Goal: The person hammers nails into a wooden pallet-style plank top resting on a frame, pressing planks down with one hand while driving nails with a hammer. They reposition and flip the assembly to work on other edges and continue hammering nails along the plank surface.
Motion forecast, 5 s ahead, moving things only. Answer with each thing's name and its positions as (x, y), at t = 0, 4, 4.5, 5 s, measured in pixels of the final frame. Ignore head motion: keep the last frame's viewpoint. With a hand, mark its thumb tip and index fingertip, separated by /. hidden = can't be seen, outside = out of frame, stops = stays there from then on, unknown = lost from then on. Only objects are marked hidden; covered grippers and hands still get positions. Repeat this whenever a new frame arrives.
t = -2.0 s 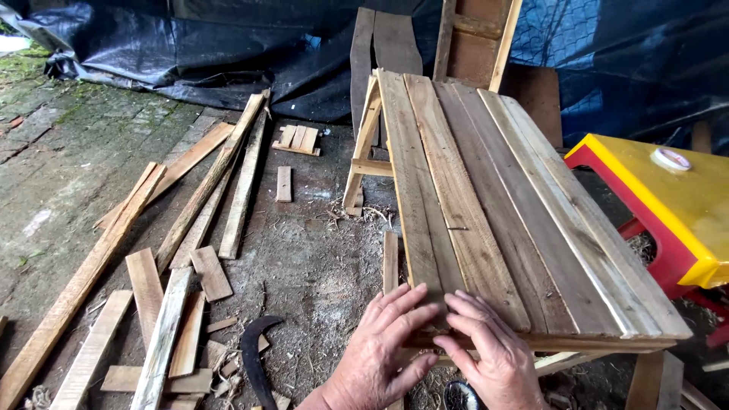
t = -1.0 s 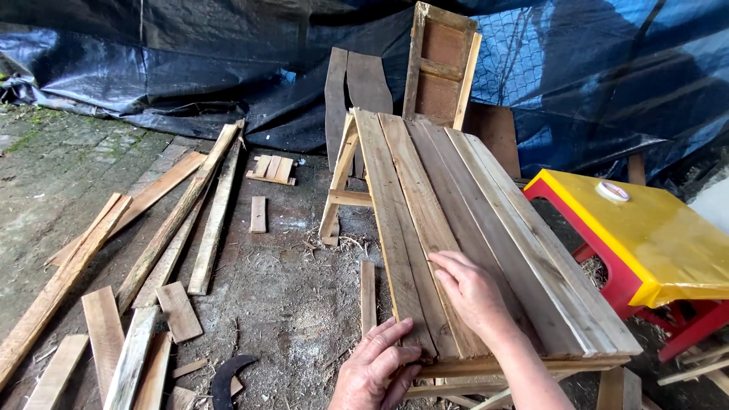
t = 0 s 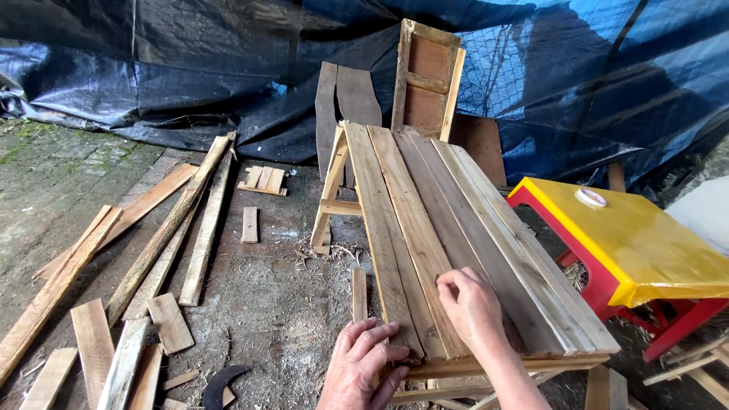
claw hammer: hidden hidden (477, 334) (456, 320)
small metal nail: (445, 286) (392, 332) (402, 334) (402, 333)
left hand: (406, 368)/(404, 354) (392, 336)/(392, 336) (400, 339)/(397, 341) (400, 338)/(396, 341)

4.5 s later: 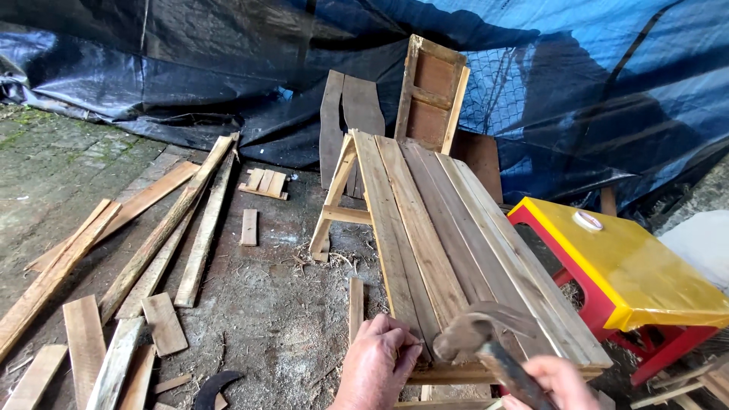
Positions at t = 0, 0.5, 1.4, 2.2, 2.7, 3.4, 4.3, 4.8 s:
claw hammer: (492, 347) (475, 333) hidden (488, 319) (488, 327) (490, 332) (495, 338) (471, 341)
left hand: (417, 349)/(415, 350) (418, 347)/(414, 350) (420, 351)/(418, 353) (410, 372)/(415, 335) (413, 372)/(416, 335) (411, 372)/(412, 332) (415, 372)/(415, 348) (421, 361)/(416, 354)
right hand: (495, 406)/(512, 358) (486, 374)/(490, 331) unknown

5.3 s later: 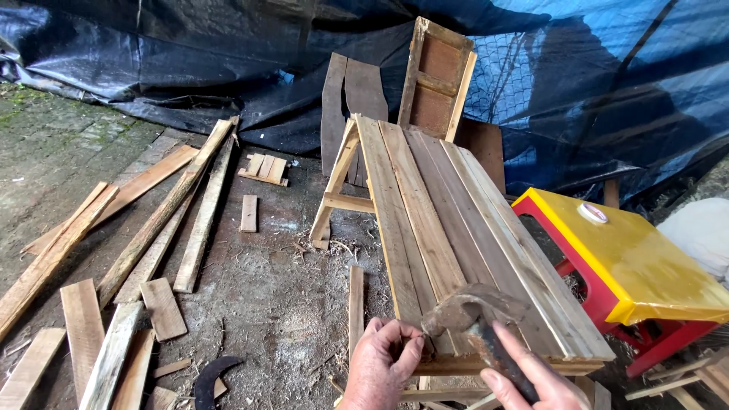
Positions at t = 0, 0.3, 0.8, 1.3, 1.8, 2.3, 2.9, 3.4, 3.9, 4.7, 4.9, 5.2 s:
claw hammer: (480, 328) (477, 326) (484, 326) (514, 311) (490, 319) (504, 313) (501, 309) (484, 318) (480, 324) (479, 323) (504, 306) (471, 313)
left hand: (419, 341)/(420, 346) (418, 343)/(419, 345) (419, 345)/(420, 348) (420, 345)/(420, 347) (424, 357)/(424, 337) (422, 368)/(404, 309) (420, 372)/(408, 313) (417, 377)/(415, 338) (414, 373)/(414, 336) (406, 380)/(411, 324) stops
right hand: (490, 371)/(502, 323) (489, 374)/(500, 319) (495, 371)/(504, 317) (517, 359)/(534, 300) (500, 363)/(508, 312) (511, 359)/(528, 303) (514, 354)/(520, 297) (497, 354)/(503, 307) (495, 364)/(500, 314) (500, 363)/(491, 307) (519, 351)/(528, 295) (489, 356)/(486, 299)

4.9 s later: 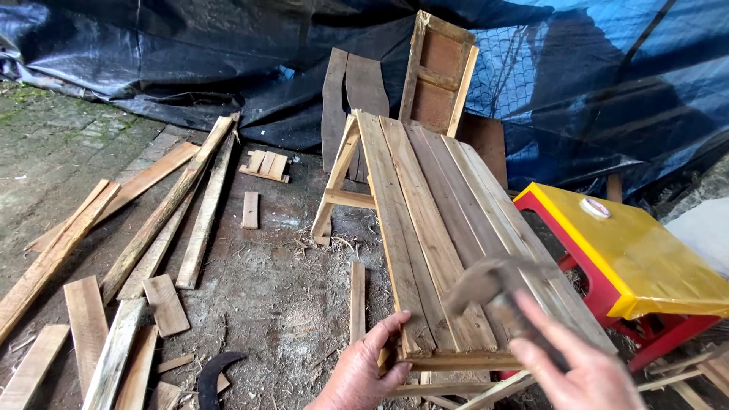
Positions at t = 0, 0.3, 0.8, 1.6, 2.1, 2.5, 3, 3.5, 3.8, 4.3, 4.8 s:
claw hammer: (501, 298) (468, 306) (474, 311) (628, 264) (474, 326) (478, 318) (473, 322) (471, 323) (577, 276) (590, 275) (595, 276)
left hand: (404, 369)/(412, 315) (404, 371)/(407, 316) (406, 373)/(410, 319) (405, 371)/(410, 317) (419, 373)/(400, 305) (414, 360)/(400, 307) (413, 364)/(411, 320) stops
right hand: (517, 343)/(525, 287) (487, 348)/(484, 292) (495, 352)/(492, 299) (602, 324)/(635, 273) (479, 363)/(488, 312) (493, 361)/(504, 308) (490, 363)/(494, 309) (489, 363)/(484, 305) (555, 330)/(582, 277) (558, 337)/(587, 287) (562, 336)/(602, 287)

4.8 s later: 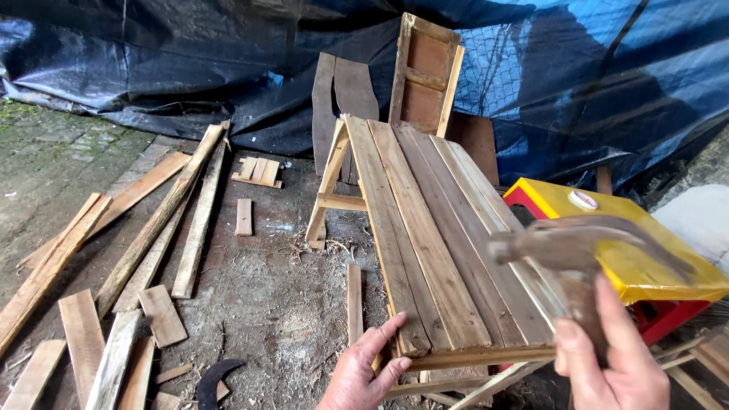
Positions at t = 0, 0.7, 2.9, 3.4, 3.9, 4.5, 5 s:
wooden plank-top table: (442, 236) (442, 236) (437, 234) (459, 236) (447, 233) (441, 240) (432, 240)
claw hammer: (575, 268) (453, 323) hidden hidden hidden hidden hidden
left hand: (408, 359)/(402, 315) (408, 360)/(394, 306) (364, 344)/(355, 307) (397, 347)/(392, 314) (384, 342)/(383, 311) (349, 352)/(334, 315) (309, 346)/(303, 305)
right hand: (546, 327)/(583, 278) (465, 370)/(469, 313) unknown

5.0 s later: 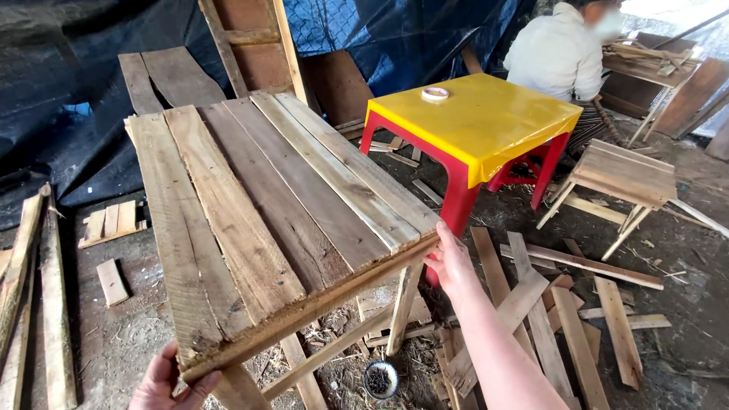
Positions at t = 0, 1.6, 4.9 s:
wooden plank-top table: (271, 211) (269, 201) (237, 205)
left hand: (210, 382)/(182, 347) (239, 355)/(220, 301) (234, 350)/(228, 299)
right hand: (437, 223)/(440, 227) (419, 226)/(425, 231) unknown

